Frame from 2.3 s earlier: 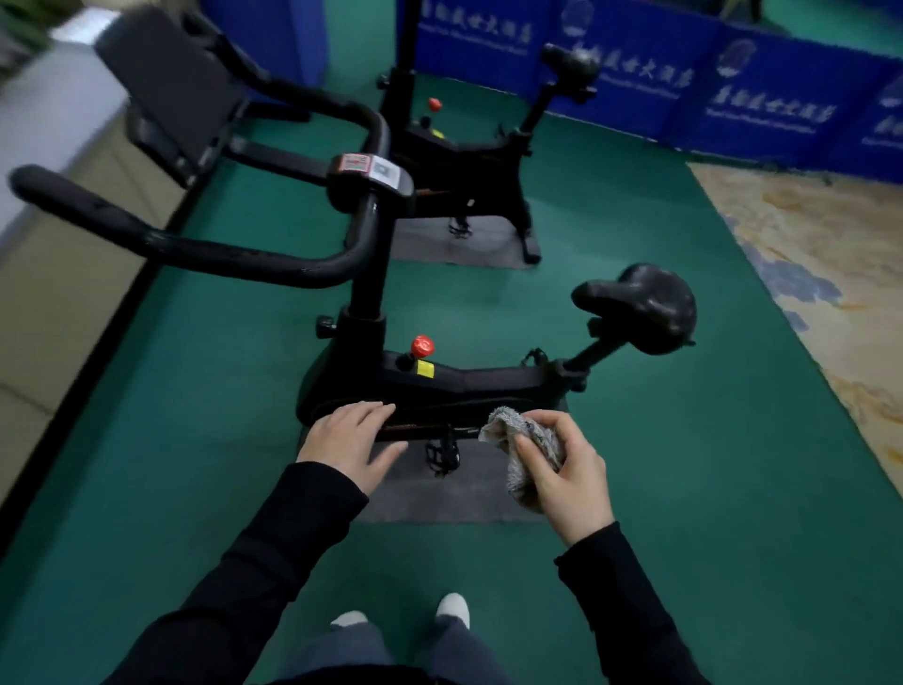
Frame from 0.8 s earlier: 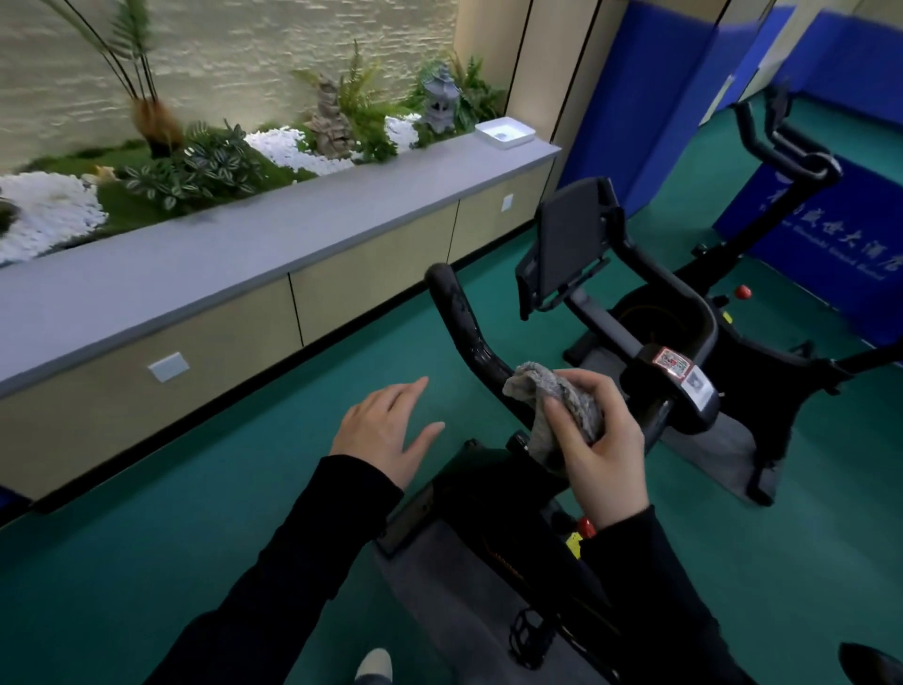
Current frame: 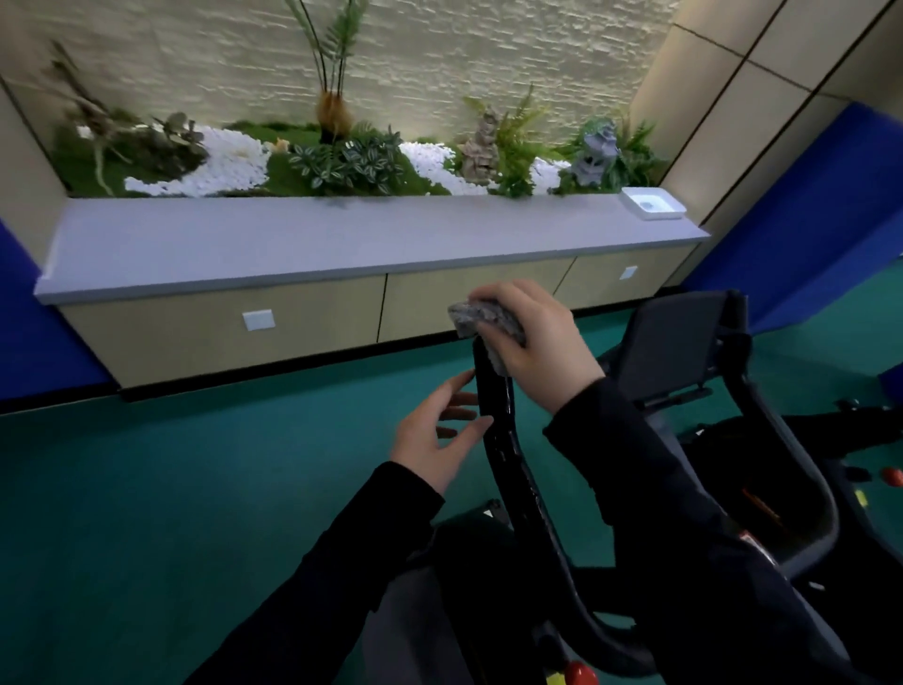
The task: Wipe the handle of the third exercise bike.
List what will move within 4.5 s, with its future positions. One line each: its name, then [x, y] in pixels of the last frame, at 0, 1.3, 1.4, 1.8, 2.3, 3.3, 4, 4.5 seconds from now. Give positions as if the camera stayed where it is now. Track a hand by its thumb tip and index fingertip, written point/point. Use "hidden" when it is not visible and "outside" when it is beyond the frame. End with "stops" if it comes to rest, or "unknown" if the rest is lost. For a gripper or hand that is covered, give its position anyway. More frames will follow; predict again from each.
gray cleaning cloth: [487, 322] [520, 430] [523, 419] [507, 381] [509, 409] [486, 343] hidden hidden
left hand: [489, 415]/[478, 368] [478, 406]/[478, 369] [479, 407]/[479, 369] [473, 418]/[476, 372] [471, 412]/[481, 371] [480, 419]/[478, 387] [500, 441]/[491, 430] [498, 440]/[492, 428]
right hand: [480, 321]/[476, 300] [521, 415]/[521, 411] [525, 402]/[524, 395] [522, 351]/[489, 359] [491, 402]/[511, 356] [476, 376]/[485, 340] [457, 431]/[471, 431] [451, 398]/[468, 402]

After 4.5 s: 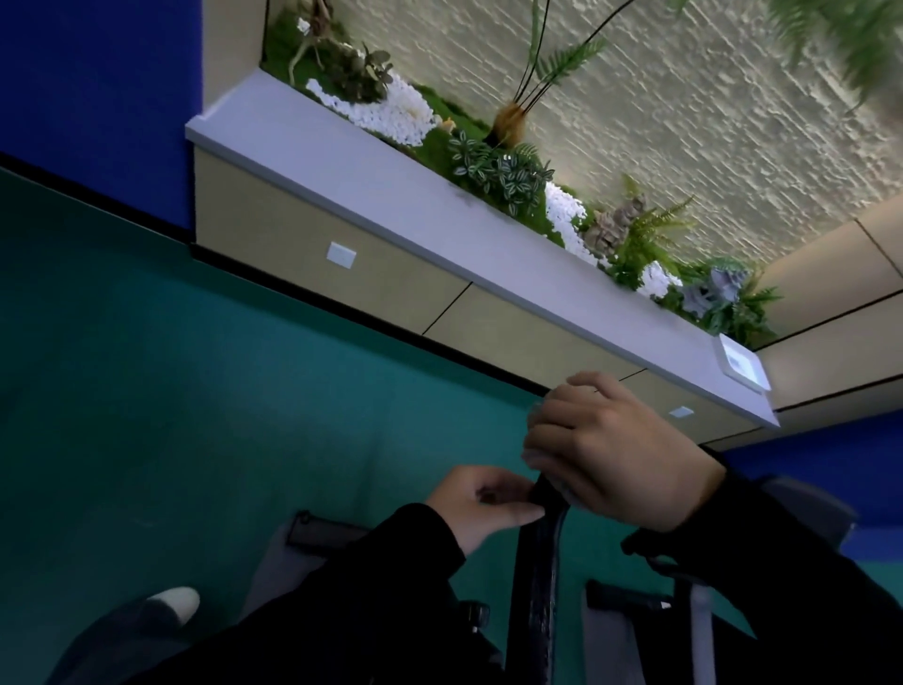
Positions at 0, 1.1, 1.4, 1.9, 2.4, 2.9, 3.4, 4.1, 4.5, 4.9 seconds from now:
gray cleaning cloth: hidden [549, 591] [544, 563] [542, 534] [548, 588] [539, 639] [548, 633] [497, 657] [491, 549] [494, 550]
left hand: [536, 511]/[538, 497] [574, 504]/[583, 486] [581, 499]/[578, 483] [586, 497]/[575, 481] [589, 491]/[574, 483] [594, 485]/[578, 484] [591, 492]/[581, 481] stops
right hand: [530, 446]/[536, 458] [560, 574]/[554, 592] [567, 541]/[560, 535] [531, 545]/[571, 528] [570, 550]/[554, 537] [558, 587]/[550, 588] [537, 629]/[548, 630] [500, 656]/[495, 679] [499, 545]/[496, 565] [493, 520]/[501, 546]

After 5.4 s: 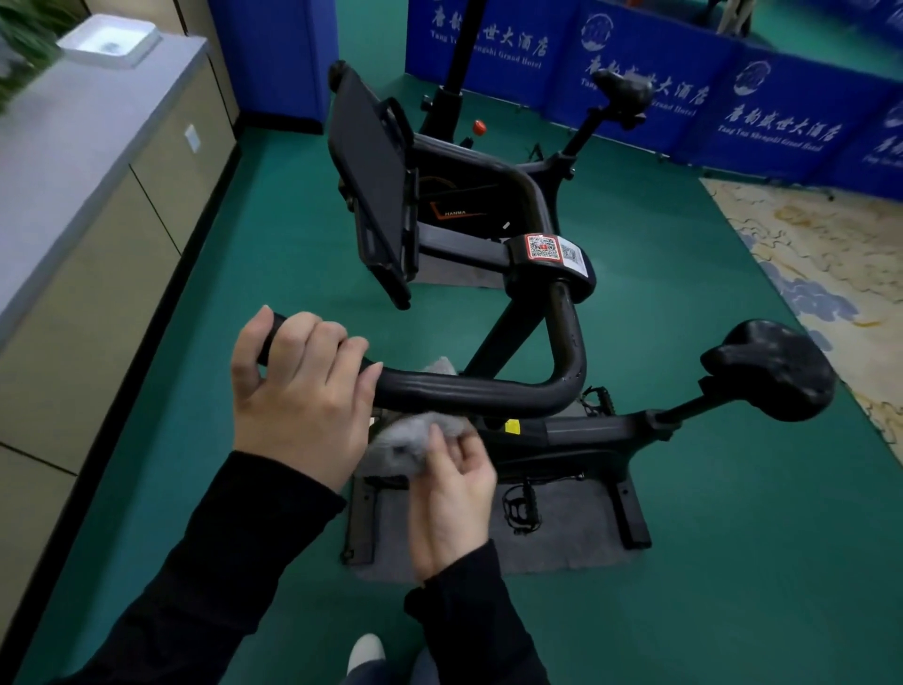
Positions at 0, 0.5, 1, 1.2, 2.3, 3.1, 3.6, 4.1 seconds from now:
gray cleaning cloth: [412, 439] [512, 441] [575, 379] [542, 362] [562, 340] [574, 305] [580, 297] [593, 349]
left hand: [362, 351]/[341, 343] [452, 382]/[433, 366] [457, 380]/[434, 370] [456, 381]/[434, 370] [532, 380]/[501, 382] [534, 374]/[508, 383] stops
right hand: [428, 428]/[436, 412] [526, 421]/[548, 424] [568, 389]/[575, 373] [547, 376]/[536, 371] [578, 348]/[566, 339] [580, 316]/[579, 297] [586, 309]/[587, 292] [589, 353]/[598, 328]

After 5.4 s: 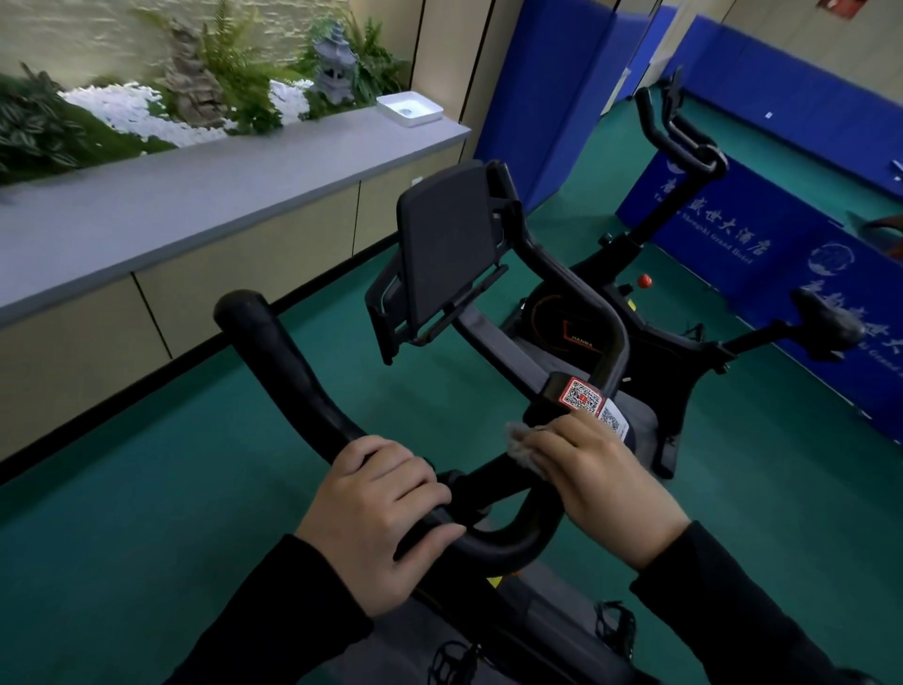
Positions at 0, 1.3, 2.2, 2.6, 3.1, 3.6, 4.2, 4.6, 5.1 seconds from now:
gray cleaning cloth: [526, 446] [565, 528] outside hidden hidden hidden hidden hidden hidden
left hand: [461, 518]/[444, 502] [448, 553]/[445, 512] outside unknown
right hand: [533, 451]/[524, 439] [570, 545]/[572, 521] unknown

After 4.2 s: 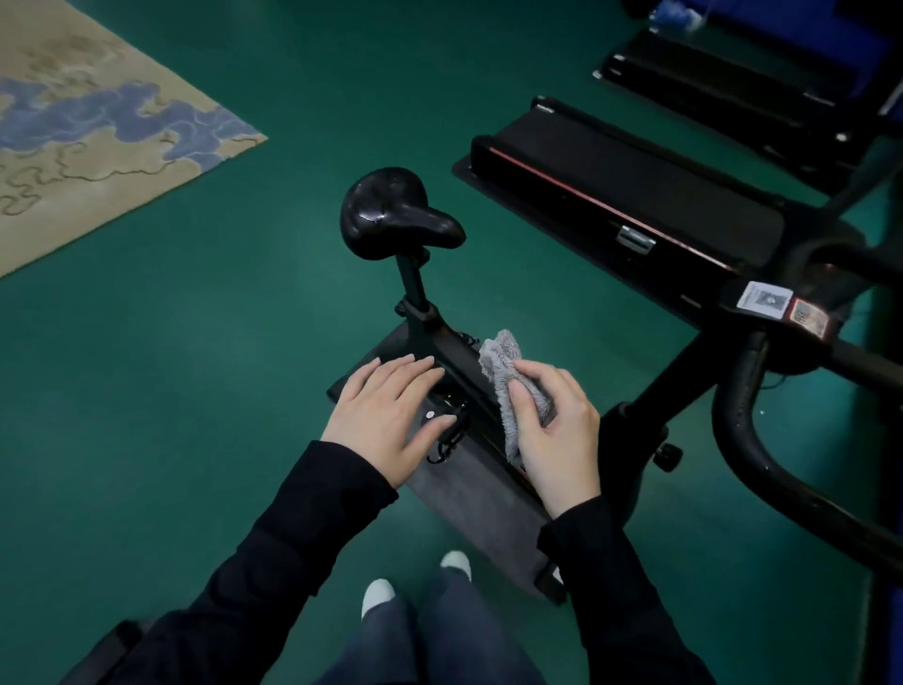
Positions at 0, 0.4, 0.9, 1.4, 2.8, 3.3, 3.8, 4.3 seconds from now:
gray cleaning cloth: [511, 387] [554, 344] [603, 313] [650, 271] [770, 366] [763, 372] [758, 380] [753, 409]
left hand: [450, 414]/[440, 366] [510, 364]/[490, 328] [564, 308]/[546, 287] [616, 266]/[622, 258] [740, 318]/[781, 309] stops
right hand: [514, 384]/[508, 367] [557, 342]/[552, 328] [608, 315]/[605, 301] [655, 271]/[664, 258] [788, 351]/[779, 345] [784, 359]/[770, 360] [754, 363]/[763, 364] [729, 410]/[759, 407]

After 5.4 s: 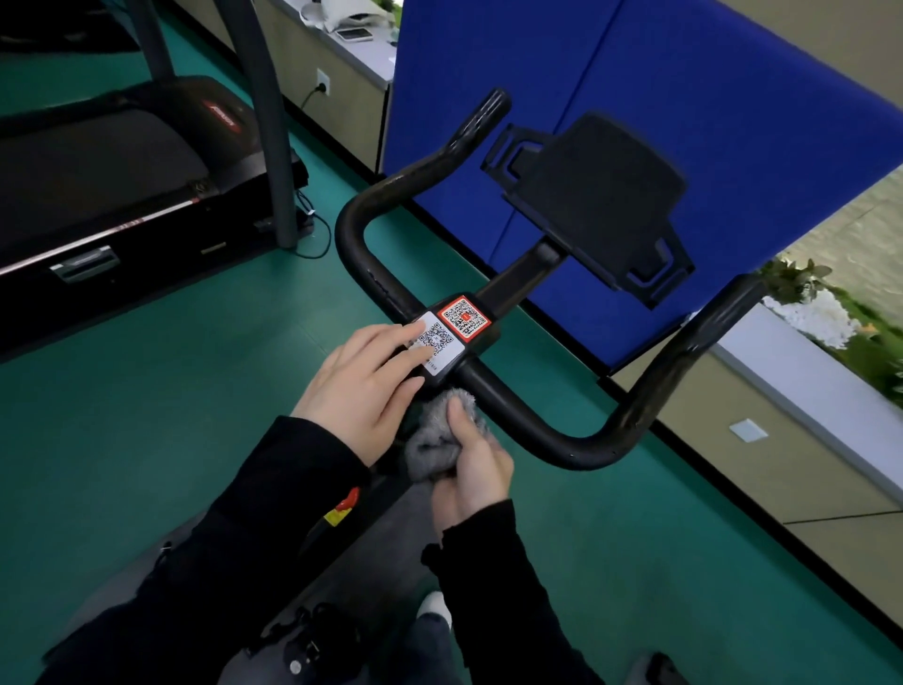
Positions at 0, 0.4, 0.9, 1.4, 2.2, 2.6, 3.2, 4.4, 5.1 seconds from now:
gray cleaning cloth: [439, 436] [468, 459] [554, 509] [573, 451] [576, 419] [632, 422] [666, 419] [612, 460] [671, 391]
left hand: [418, 374]/[423, 352] [478, 389]/[485, 359] [523, 422]/[512, 384] [533, 434]/[518, 397] [542, 433]/[518, 397] [573, 436]/[555, 421] [577, 437]/[561, 432] [622, 445]/[599, 438] [619, 448]/[597, 437]
right hand: [444, 401]/[444, 399] [472, 418]/[470, 415] [557, 468]/[566, 495] [556, 464]/[576, 440] [574, 411]/[560, 412] [621, 433]/[630, 419] [667, 418]/[687, 408] [626, 434]/[591, 415] [658, 407]/[666, 389]

